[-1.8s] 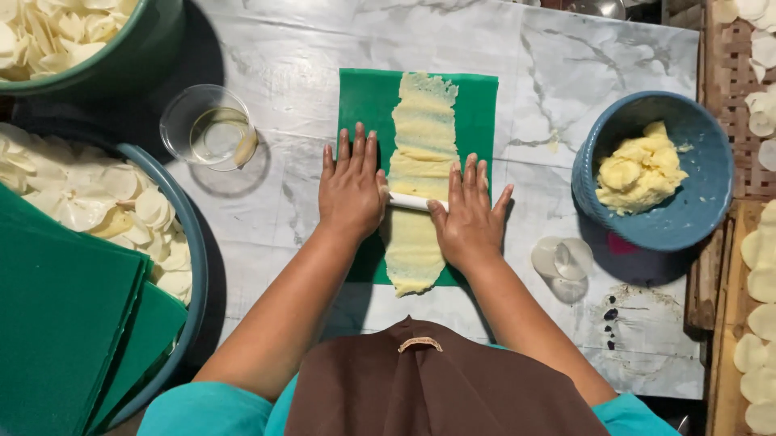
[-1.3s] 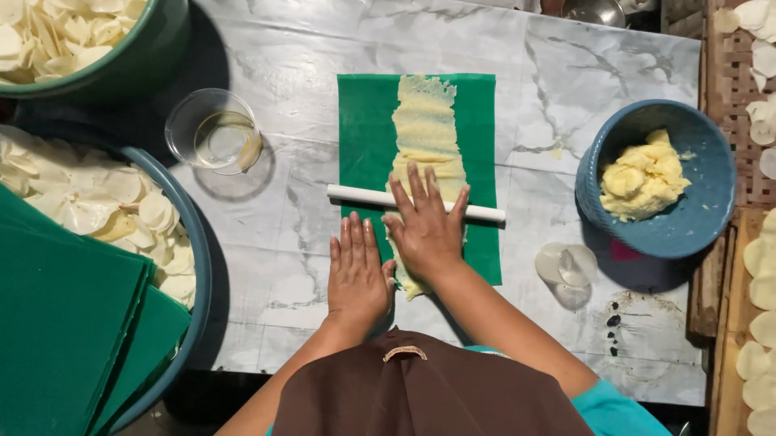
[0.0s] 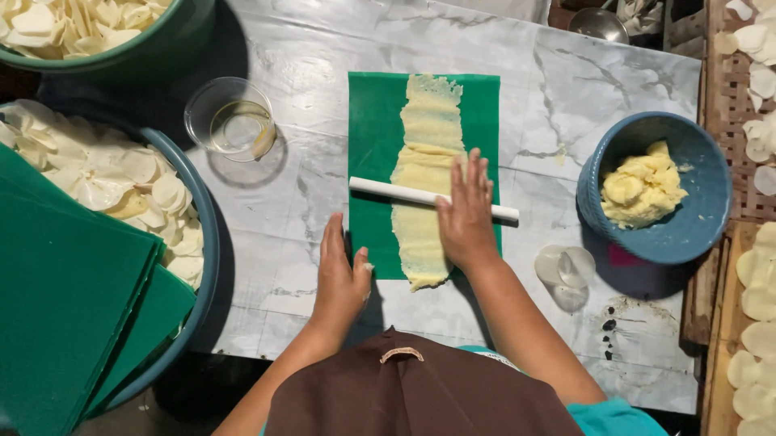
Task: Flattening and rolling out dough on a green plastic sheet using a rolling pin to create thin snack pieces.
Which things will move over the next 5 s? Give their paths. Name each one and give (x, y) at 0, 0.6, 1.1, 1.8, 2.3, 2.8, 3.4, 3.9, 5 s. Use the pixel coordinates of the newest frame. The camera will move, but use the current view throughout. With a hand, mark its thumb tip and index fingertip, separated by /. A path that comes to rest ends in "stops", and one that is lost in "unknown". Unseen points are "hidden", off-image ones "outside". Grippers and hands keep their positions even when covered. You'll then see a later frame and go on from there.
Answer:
white rolling pin: (433, 200) (449, 183) (470, 193) (449, 228) (443, 207) (445, 178) (439, 176) (433, 168) (447, 178)
green plastic sheet: (424, 177) (431, 182) (436, 194) (436, 212) (419, 189) stops
long flat strip of dough: (429, 180) (439, 185) (440, 190) (436, 197) (430, 198) (430, 197) (431, 191) (428, 185) (430, 210)
left hand: (365, 254)/(339, 217) (385, 241)/(377, 234) (379, 236)/(360, 223) (386, 232)/(356, 196) (388, 242)/(371, 205) (387, 242)/(372, 203) (387, 239)/(371, 201) (387, 238)/(371, 200) (377, 257)/(370, 225)
right hand: (438, 198)/(455, 158) (495, 232)/(495, 207) (510, 255)/(509, 242) (494, 275)/(495, 259) (422, 175)/(431, 147) (407, 160)/(414, 130) (399, 172)/(399, 139) (391, 164)/(407, 128) (460, 136)/(475, 110)

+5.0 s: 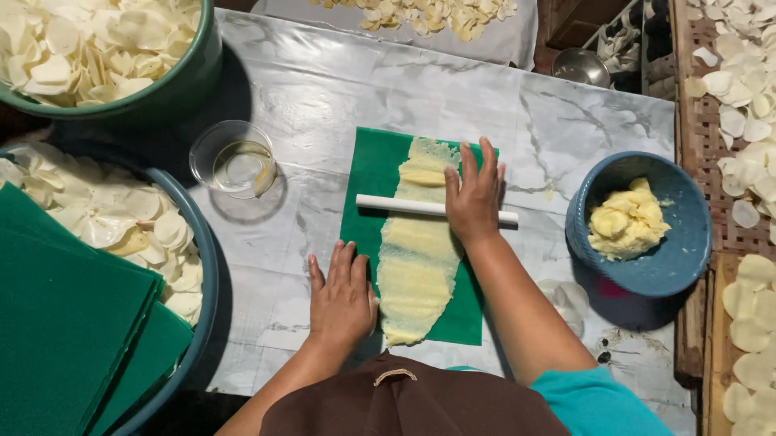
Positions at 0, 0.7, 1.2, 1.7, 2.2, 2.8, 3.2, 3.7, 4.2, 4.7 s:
white rolling pin: (436, 210) (422, 180) (418, 174) (418, 200) (422, 198) (426, 189) (420, 193) (413, 188) (425, 144) (414, 184)
left hand: (370, 287)/(363, 254) (379, 280)/(368, 242) (378, 278)/(370, 240) (380, 280)/(368, 241) (380, 280)/(367, 241) (380, 280)/(367, 241) (381, 279)/(371, 241) (380, 279)/(367, 240) (382, 283)/(370, 243) (364, 276)/(373, 245)
right hand: (448, 170)/(461, 146) (426, 194)/(420, 160) (414, 176)/(414, 156) (420, 206)/(416, 191) (428, 211)/(417, 188) (416, 201)/(424, 166) (405, 210)/(415, 175) (402, 202)/(409, 167) (417, 97)/(444, 69) (446, 157)/(455, 135)

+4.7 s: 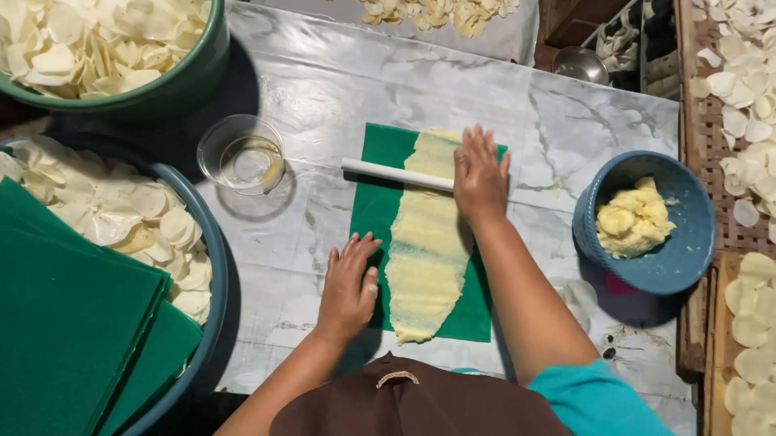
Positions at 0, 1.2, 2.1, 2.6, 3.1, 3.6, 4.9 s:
white rolling pin: (422, 179) (423, 222) (433, 256) (436, 275) (436, 290) (432, 318) (436, 265)
long flat strip of dough: (430, 235) (429, 235) (439, 237) (448, 239) (450, 239) (450, 246) (440, 248)
left hand: (372, 272)/(381, 241) (391, 179)/(381, 143) (399, 209)/(389, 174) (406, 229)/(393, 190) (412, 251)/(393, 210) (405, 305)/(401, 263) (410, 222)/(404, 183)
right hand: (455, 152)/(464, 130) (451, 192)/(466, 166) (472, 223)/(492, 203) (476, 243)/(496, 217) (472, 264)/(489, 240) (466, 308)/(480, 277) (464, 233)/(491, 205)

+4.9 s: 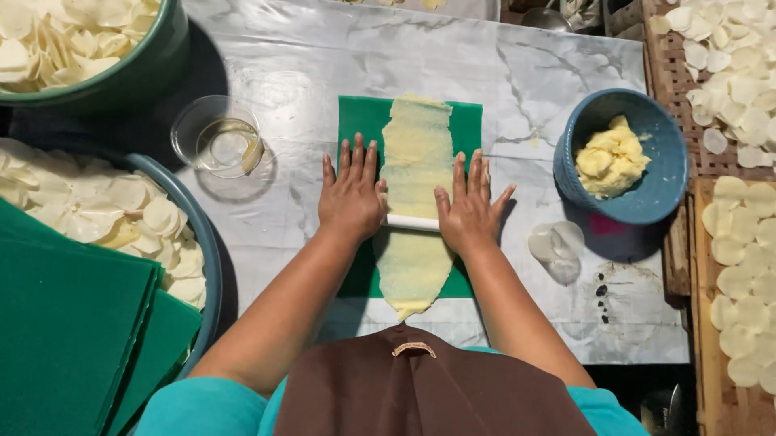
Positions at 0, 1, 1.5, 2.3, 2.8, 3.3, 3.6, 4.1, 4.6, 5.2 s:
white rolling pin: (413, 223) (406, 184) (412, 158) (410, 128) (407, 107) (405, 113) (402, 117) (405, 105) (406, 176) (494, 194)
long flat strip of dough: (416, 206) (415, 185) (415, 185) (411, 187) stops
left hand: (383, 183)/(372, 145) (375, 162)/(352, 120) (388, 228)/(358, 188) (383, 228)/(353, 188) (384, 230)/(356, 189) (383, 229)/(357, 187) (383, 226)/(355, 185) (382, 225)/(356, 185) (385, 237)/(361, 195) (378, 243)/(364, 200)
right hand: (437, 188)/(461, 158) (430, 169)/(442, 138) (396, 129)/(406, 99) (389, 97)/(403, 61) (389, 42)/(411, 10) (383, 56)/(406, 30) (403, 76)/(428, 42) (403, 43)/(431, 13) (430, 196)/(432, 175) (560, 190)/(570, 183)

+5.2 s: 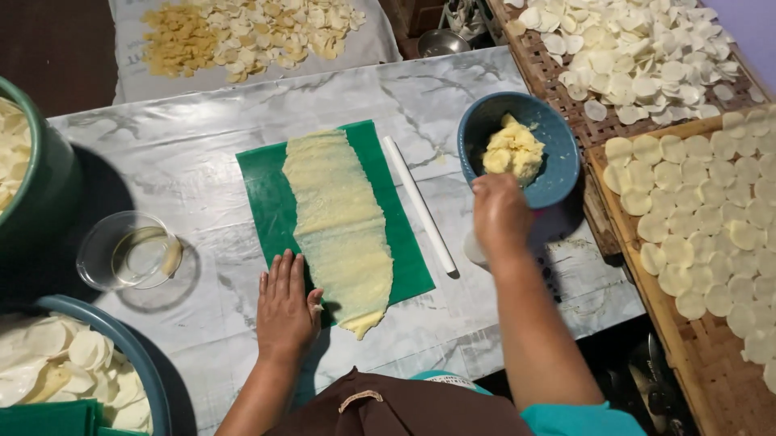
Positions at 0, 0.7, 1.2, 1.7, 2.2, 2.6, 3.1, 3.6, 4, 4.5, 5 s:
small blue bowl: (519, 151) (523, 149) (510, 151) (516, 166) (532, 173) (531, 176) (544, 165) (548, 163) (536, 165) stops
large lump of yellow dough: (513, 151) (510, 147) (509, 156) (504, 167) (510, 175) (524, 174) (554, 163) (548, 149) (540, 165) (532, 177) (533, 180)
left hand: (323, 291)/(298, 255) (320, 289)/(300, 259) (307, 279)/(305, 258) (491, 218)/(487, 157) (478, 187)/(491, 149) (482, 189)/(488, 147) (479, 186)/(484, 142) (534, 180)/(506, 124) (525, 192)/(519, 148) (519, 190)/(520, 157) (516, 178)/(516, 160)
right hand: (473, 186)/(479, 178) (499, 164)/(513, 149) (542, 142)/(539, 140) (503, 151)/(511, 140) (505, 162)/(507, 147) (525, 150)/(529, 135) (571, 134)/(569, 111) (565, 131)/(566, 109) (538, 186)/(544, 137) (540, 184)/(540, 185) (655, 164)/(633, 150)

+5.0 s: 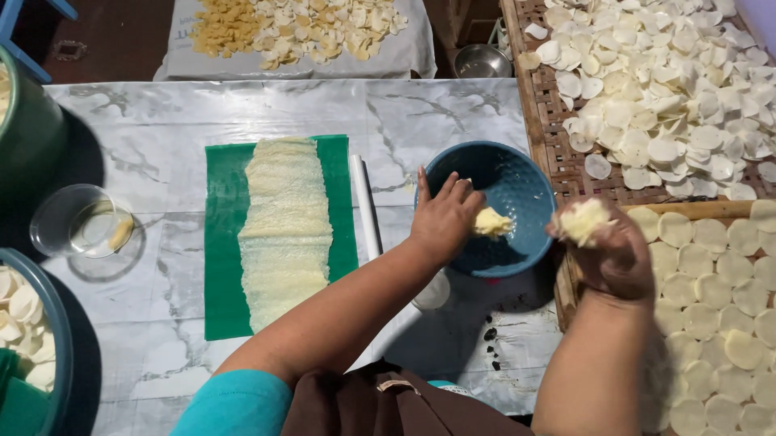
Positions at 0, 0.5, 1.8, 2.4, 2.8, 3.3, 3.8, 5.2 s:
white rolling pin: (369, 229) (369, 229) (386, 221) (275, 236) (286, 234) (275, 244) (278, 242) (265, 260)
large lump of yellow dough: (489, 222) (501, 223) (460, 214) stops
small piece of yellow dough: hidden (473, 217) hidden (230, 251) (251, 243) (237, 242) stops
left hand: (471, 216)/(476, 196) (464, 236)/(465, 188) (267, 260)/(262, 215) (212, 214)/(206, 178) (225, 222)/(219, 187) (218, 229)/(207, 186) (218, 223)/(211, 187) (217, 246)/(207, 213)
right hand: (599, 237)/(581, 214) (519, 238)/(502, 223) (377, 257)/(379, 233) (274, 247)/(263, 230) (293, 245)/(286, 223) (272, 253)/(267, 227) (276, 242)/(294, 205) (273, 266)/(262, 248)

